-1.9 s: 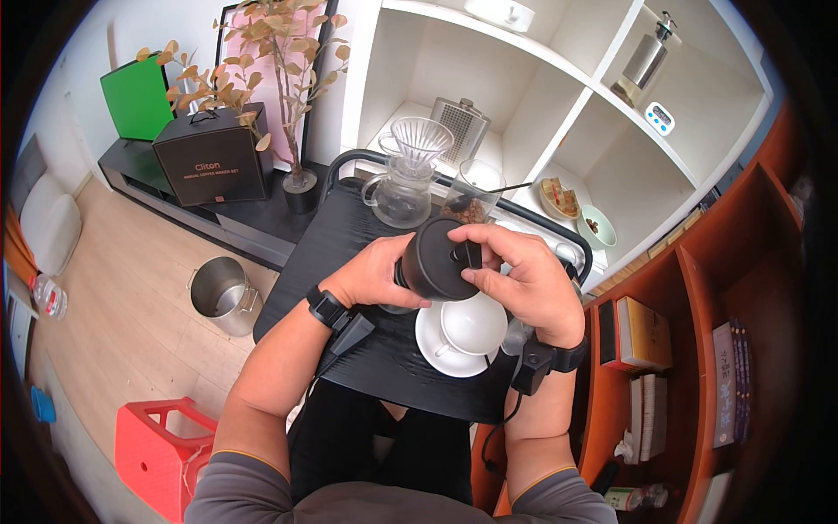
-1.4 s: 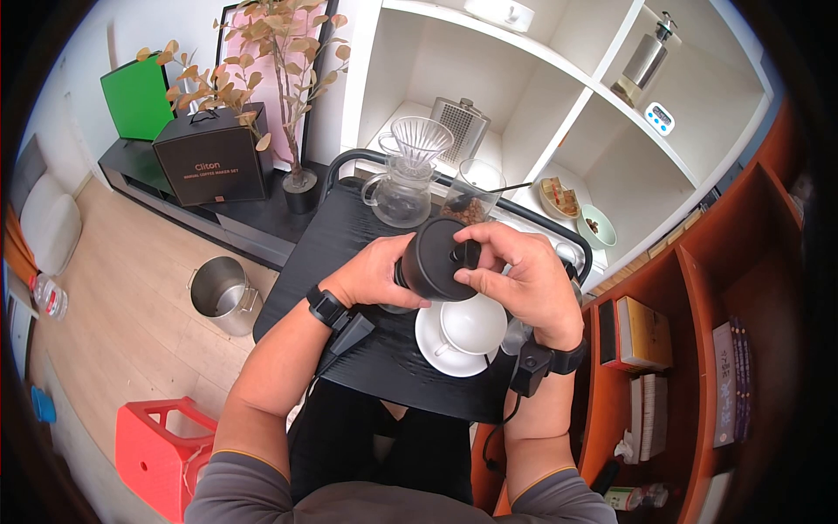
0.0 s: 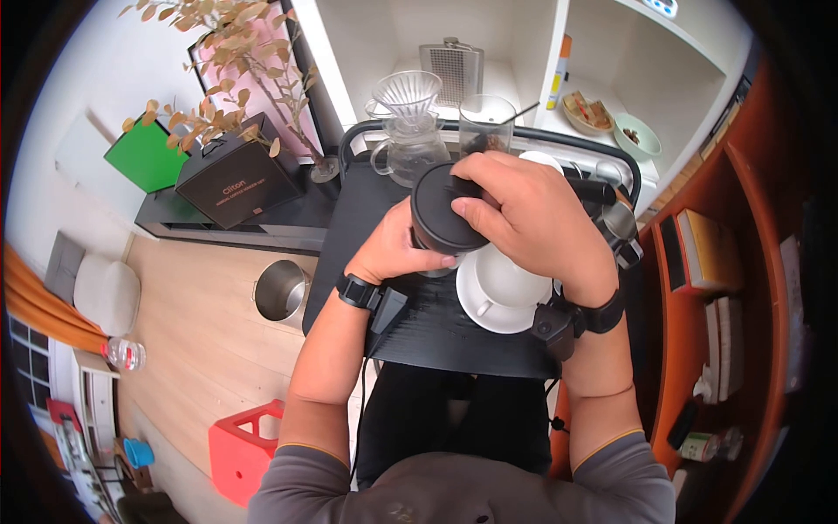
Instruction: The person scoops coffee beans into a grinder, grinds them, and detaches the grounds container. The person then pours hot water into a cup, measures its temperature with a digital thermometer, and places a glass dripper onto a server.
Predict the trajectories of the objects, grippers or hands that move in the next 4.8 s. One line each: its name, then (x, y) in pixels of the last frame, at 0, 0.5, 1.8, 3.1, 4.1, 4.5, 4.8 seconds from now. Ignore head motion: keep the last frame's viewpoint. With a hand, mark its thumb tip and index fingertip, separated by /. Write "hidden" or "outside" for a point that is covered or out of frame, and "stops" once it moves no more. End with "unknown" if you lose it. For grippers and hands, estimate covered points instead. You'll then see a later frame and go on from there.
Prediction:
black manual coffee grinder: (444, 220) (445, 226) (423, 259) (410, 283) (433, 271) stops
left hand: (455, 264)/(454, 200) (459, 265)/(460, 212) (452, 280)/(440, 245) (414, 310)/(406, 253) (442, 291)/(433, 244) (435, 291)/(416, 233) (424, 293)/(421, 227)
right hand: (468, 203)/(470, 181) (463, 199)/(475, 191) (441, 216)/(453, 205) (430, 268)/(433, 253) (455, 234)/(459, 223) (460, 246)/(457, 228) (464, 248)/(455, 230)

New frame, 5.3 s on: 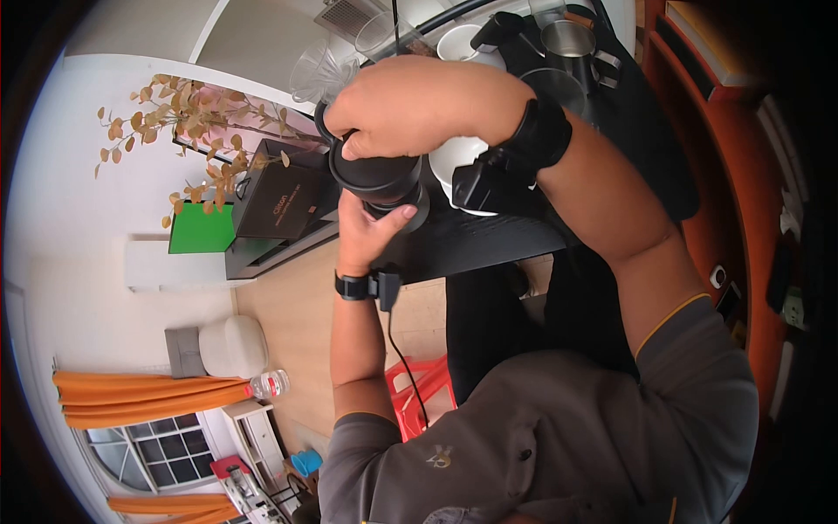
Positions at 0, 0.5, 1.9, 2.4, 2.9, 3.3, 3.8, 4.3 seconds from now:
black manual coffee grinder: (384, 178) (385, 175) (386, 192) (380, 176) (380, 203) (375, 180) (381, 207) (375, 173)
left hand: (408, 201)/(381, 171) (426, 199)/(392, 164) (408, 226)/(390, 174) (415, 185)/(379, 159) (401, 227)/(382, 171) (416, 188)/(390, 164) (411, 232)/(394, 177) (412, 176)/(378, 155)
right hand: (355, 148)/(366, 137) (359, 136)/(373, 125) (356, 168)/(354, 157) (355, 149)/(370, 133) (357, 189)/(359, 177) (355, 152)/(370, 139) (356, 194)/(357, 184) (364, 139)/(376, 128)

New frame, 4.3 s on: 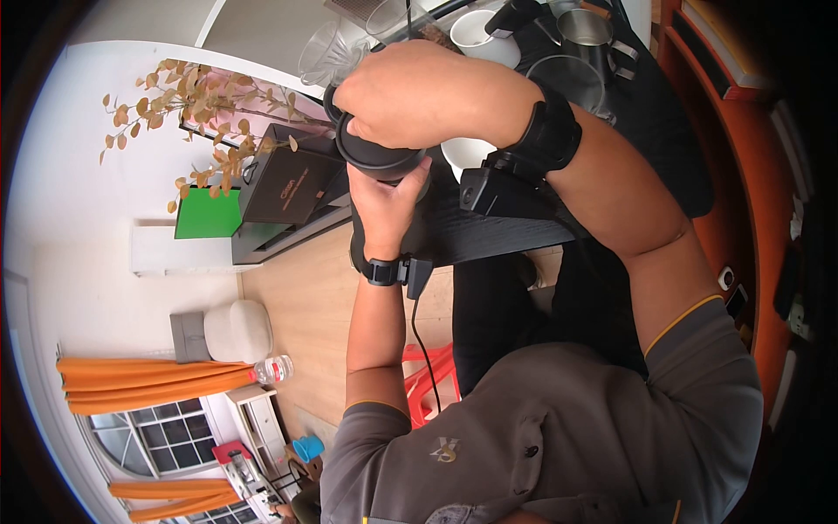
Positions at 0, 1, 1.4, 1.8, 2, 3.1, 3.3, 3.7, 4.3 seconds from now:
black manual coffee grinder: (385, 156) (388, 156) (390, 192) (386, 173) (388, 162) (389, 166) (391, 183) stops
left hand: (423, 160)/(388, 138) (433, 154)/(395, 133) (417, 210)/(389, 161) (426, 186)/(394, 146) (423, 166)/(392, 145) (431, 168)/(402, 143) (422, 205)/(396, 155) (421, 204)/(398, 152) (417, 203)/(390, 156)
right hand: (374, 121)/(386, 110) (368, 123)/(386, 111) (377, 181)/(372, 170) (365, 143)/(377, 131) (373, 130)/(385, 115) (374, 131)/(379, 122) (380, 154)/(371, 147) (375, 160)/(374, 148) (373, 159)/(364, 149)

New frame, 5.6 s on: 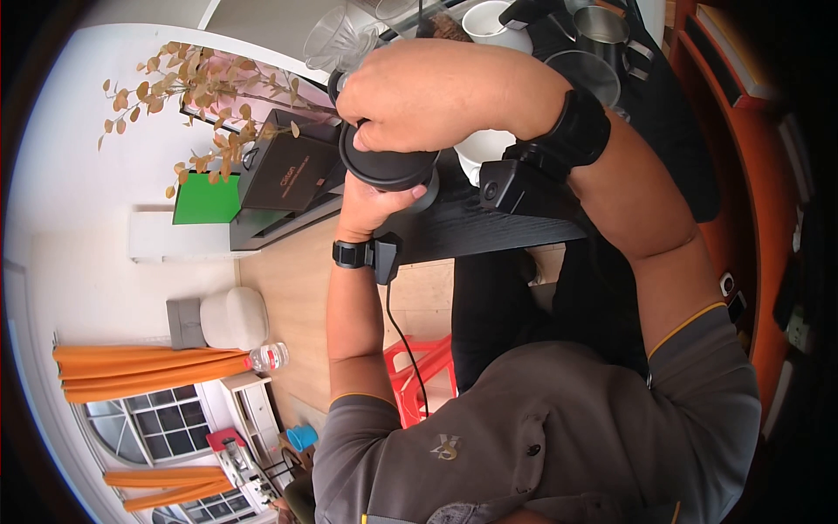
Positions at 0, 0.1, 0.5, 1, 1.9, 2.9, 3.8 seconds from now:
left hand: (421, 188)/(402, 142) (429, 176)/(408, 141) (432, 174)/(403, 140) (424, 196)/(403, 143) (419, 196)/(388, 137) (422, 199)/(388, 133) (428, 193)/(403, 146)
right hand: (375, 133)/(387, 120) (375, 124)/(388, 113) (380, 131)/(370, 123) (381, 149)/(377, 141) (385, 154)/(387, 141) (387, 151)/(379, 144) (381, 136)/(374, 128)

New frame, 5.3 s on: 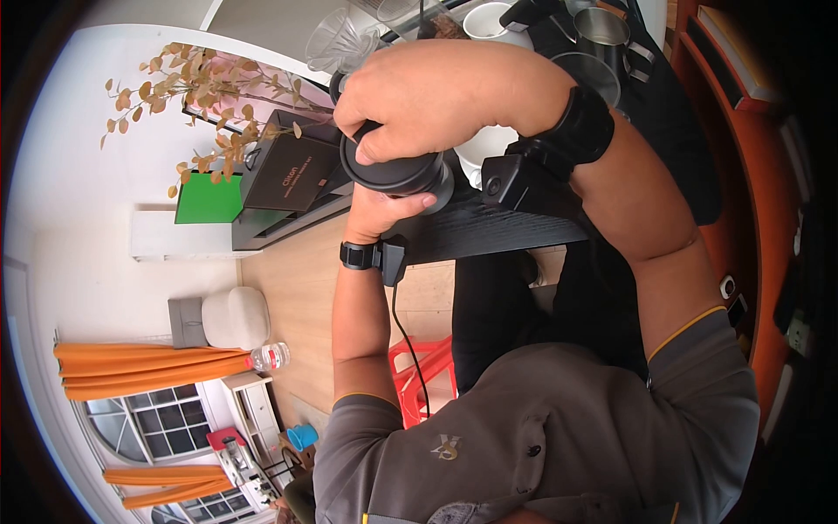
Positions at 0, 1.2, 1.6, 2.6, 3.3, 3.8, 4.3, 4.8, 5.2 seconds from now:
black manual coffee grinder: (399, 170) (397, 170) (394, 161) (387, 168) (376, 209) (383, 201) (388, 214) (384, 218) (385, 204)
left hand: (432, 204)/(415, 142) (436, 194)/(408, 139) (431, 174)/(401, 142) (433, 182)/(386, 157) (420, 238)/(388, 168) (421, 214)/(376, 167) (416, 235)/(367, 187) (416, 227)/(384, 183) (420, 208)/(367, 178)
right hand: (374, 149)/(383, 134) (371, 144)/(384, 128) (383, 128)/(392, 114) (351, 150)/(368, 129) (362, 218)/(351, 202) (354, 203)/(372, 183) (387, 217)/(386, 200) (387, 237)/(379, 229) (369, 199)/(382, 182)

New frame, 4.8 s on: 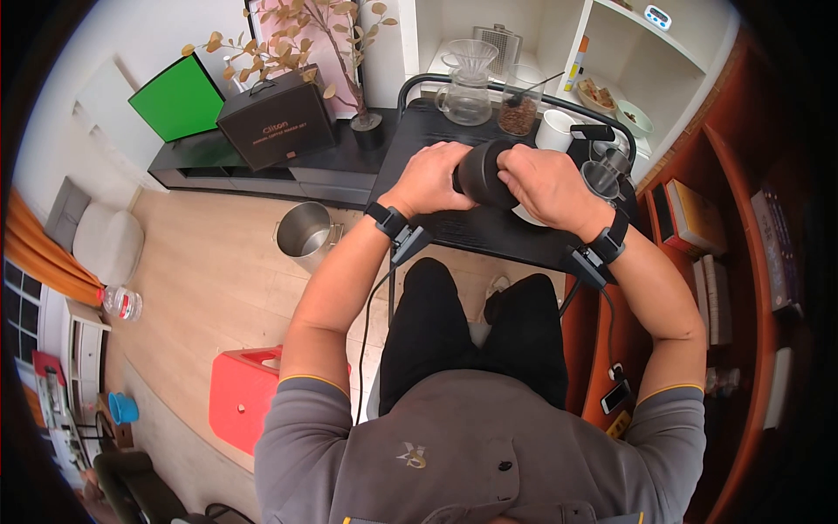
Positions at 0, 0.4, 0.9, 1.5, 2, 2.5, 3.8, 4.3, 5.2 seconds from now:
black manual coffee grinder: (479, 176) (486, 168) (480, 184) (478, 175) (475, 176) (444, 177) (476, 176) stops
left hand: (472, 202)/(475, 159) (485, 190)/(474, 146) (475, 212)/(486, 169) (472, 202)/(472, 154) (471, 203)/(474, 162) (442, 208)/(456, 157) (469, 203)/(485, 164) (479, 198)/(481, 152) (476, 196)/(474, 153)
right hand: (503, 181)/(507, 172) (508, 153)/(516, 151) (511, 197)/(506, 183) (510, 171)/(510, 160) (501, 168)/(505, 163) (479, 173)/(472, 161) (505, 198)/(507, 182) (509, 179)/(512, 166) (506, 172)/(510, 162)

